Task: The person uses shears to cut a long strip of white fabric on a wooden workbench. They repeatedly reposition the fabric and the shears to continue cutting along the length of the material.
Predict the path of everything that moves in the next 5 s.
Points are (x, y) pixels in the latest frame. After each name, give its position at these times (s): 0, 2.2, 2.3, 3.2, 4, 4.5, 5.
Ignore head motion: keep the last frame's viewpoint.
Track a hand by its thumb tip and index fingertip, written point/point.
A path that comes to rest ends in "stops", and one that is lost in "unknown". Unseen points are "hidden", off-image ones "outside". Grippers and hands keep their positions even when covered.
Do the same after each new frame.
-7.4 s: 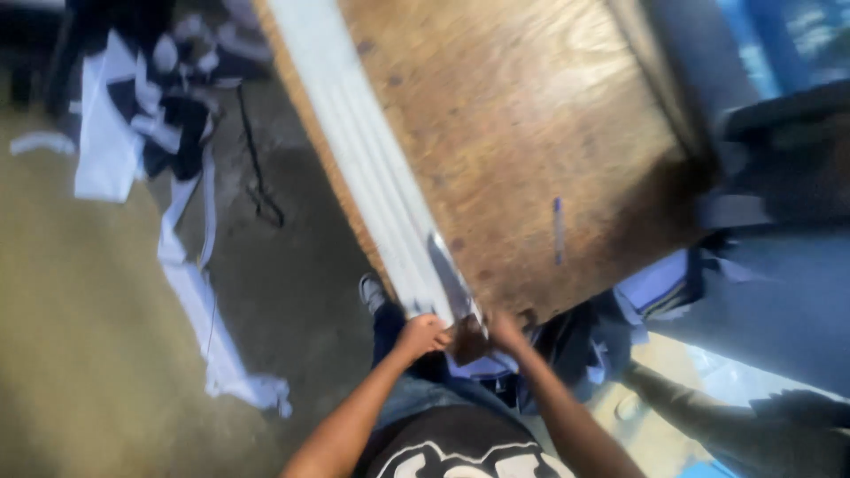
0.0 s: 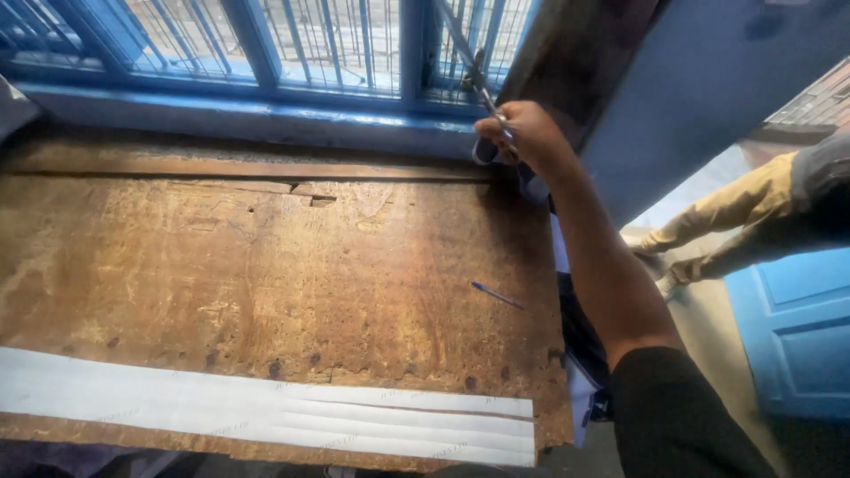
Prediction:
metal shears: (481, 85) (439, 366) (439, 368) (435, 376) (351, 420) (332, 429) (323, 437)
long white fabric piece: (259, 410) (259, 410) (259, 410) (259, 410) (174, 442) (148, 442) (189, 436)
right hand: (474, 131)/(496, 141) (457, 394)/(464, 385) (458, 397)/(460, 384) (446, 409)/(464, 402) (372, 443)/(387, 415) (343, 451)/(360, 431) (338, 462)/(355, 448)

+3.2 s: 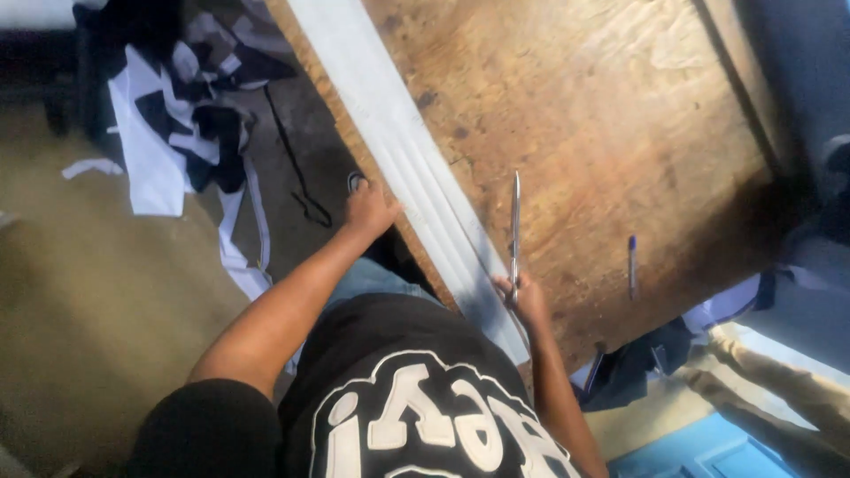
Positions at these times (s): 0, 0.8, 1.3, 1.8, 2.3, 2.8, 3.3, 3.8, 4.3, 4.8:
metal shears: (514, 250) (439, 209) (421, 197) (405, 190) (406, 189) (397, 177) (402, 180) (393, 163) (386, 153) (386, 153)
long white fabric piece: (409, 173) (397, 146) (392, 138) (399, 147) (399, 148) (401, 154) (399, 149) (397, 144) (391, 128) (390, 127)
left hand: (399, 204)/(376, 188) (389, 187)/(366, 171) (384, 176)/(369, 172) (385, 171)/(383, 177) (383, 165)/(385, 170) (388, 169)/(388, 175) stops
right hand: (494, 278)/(508, 288) (439, 246)/(466, 240) (415, 223)/(436, 224) (399, 221)/(417, 225) (403, 223)/(416, 227) (389, 212)/(409, 217) (399, 219)/(413, 220) (385, 200)/(403, 204) (381, 191)/(398, 196) (381, 190)/(397, 195)

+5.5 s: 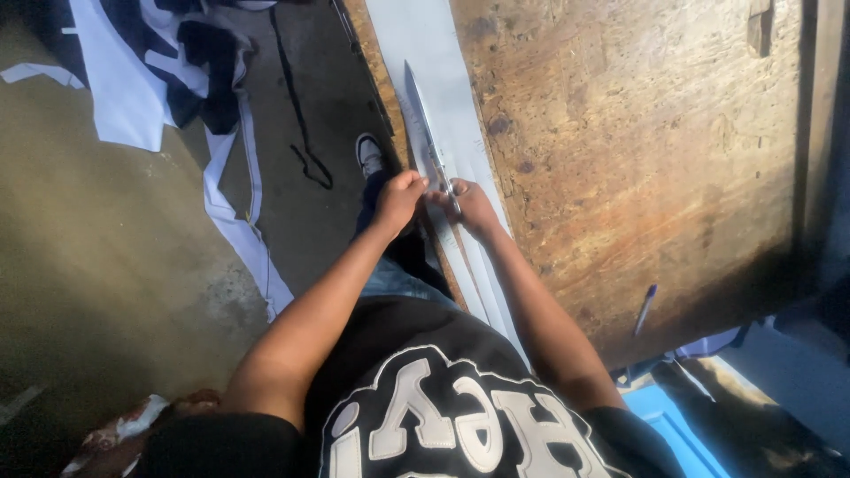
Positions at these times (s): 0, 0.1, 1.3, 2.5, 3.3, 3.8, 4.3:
metal shears: (436, 154) (432, 141) (422, 99) (403, 39) outside outside outside
long white fabric piece: (453, 149) (451, 144) (443, 110) (450, 155) (440, 123) (440, 118) (440, 103)
right hand: (426, 192)/(440, 199) (423, 182)/(437, 188) (410, 141)/(428, 150) (391, 86)/(411, 97) (381, 40)/(399, 54) (370, 11)/(390, 27) outside

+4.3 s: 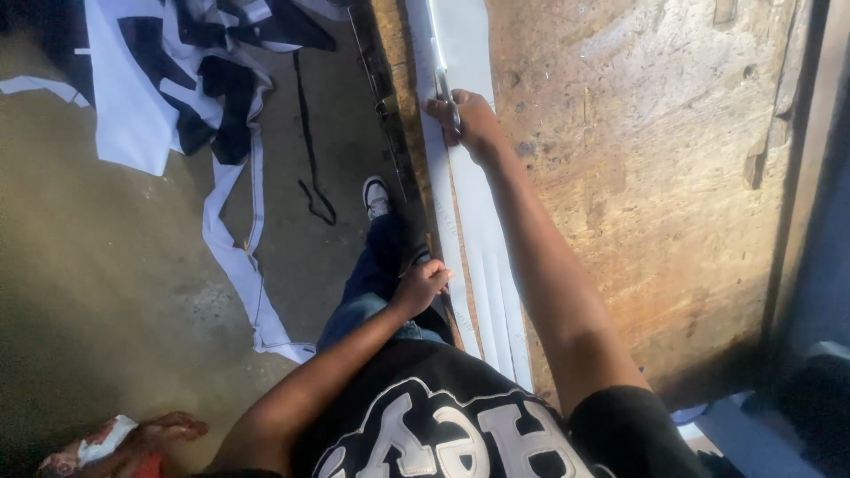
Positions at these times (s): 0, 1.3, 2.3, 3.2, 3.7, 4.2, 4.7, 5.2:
metal shears: (441, 69) outside outside outside outside outside outside outside
long white fabric piece: (471, 199) (460, 166) (461, 151) (463, 132) (460, 124) (460, 108) (460, 102) (478, 234)
left hand: (451, 272)/(447, 281) (451, 274)/(451, 283) (453, 268)/(449, 282) (454, 269)/(448, 283) (454, 269)/(450, 282) (454, 270)/(452, 283) (454, 276)/(452, 286) (422, 248)/(440, 243)
right hand: (425, 100)/(438, 112) (413, 35)/(425, 47) (416, 1)/(432, 5) outside outside outside outside outside

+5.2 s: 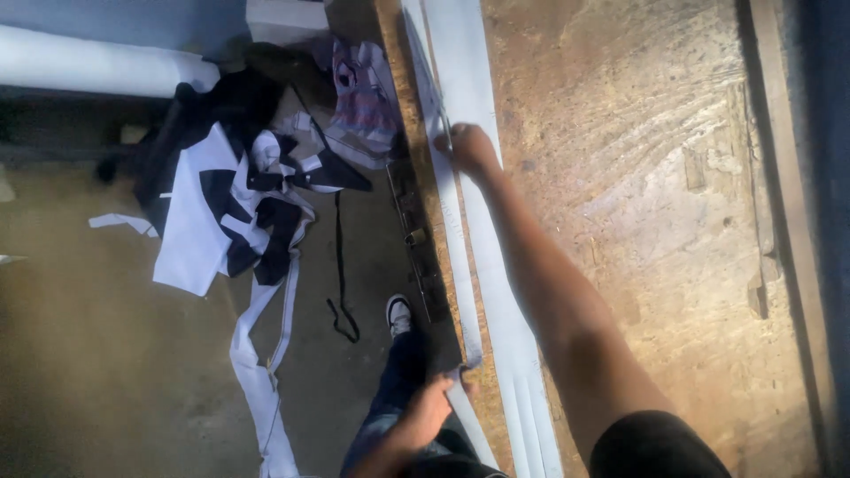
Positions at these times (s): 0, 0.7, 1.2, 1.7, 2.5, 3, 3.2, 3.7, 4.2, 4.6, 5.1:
metal shears: (438, 106) (538, 444) outside (533, 442) (519, 424) (521, 419) (519, 411) (517, 408) (518, 391) (510, 383) (508, 365)
long white fabric piece: (489, 246) (489, 246) (489, 246) (489, 246) (516, 398) (520, 397) (522, 395) (523, 394) (520, 383) stops
narrow white fabric strip: (462, 285) (195, 389) (431, 437) (460, 399) (471, 371) (474, 375) stops
left hand: (451, 380)/(467, 374) (171, 373)/(172, 383) (447, 424)/(449, 410) (485, 395)/(474, 376) (494, 383)/(480, 374) (497, 386)/(481, 378) (498, 389)/(485, 383) (498, 390)/(484, 383) (495, 389)/(480, 381) (499, 392)/(486, 390) (502, 393)/(487, 393)
right hand: (438, 139)/(446, 149) outside outside outside/(543, 476) (510, 461)/(519, 460) (512, 455)/(523, 453) (511, 449)/(521, 446) (510, 445)/(522, 444) (504, 425)/(519, 429) (499, 420)/(515, 427) (495, 400)/(512, 407)

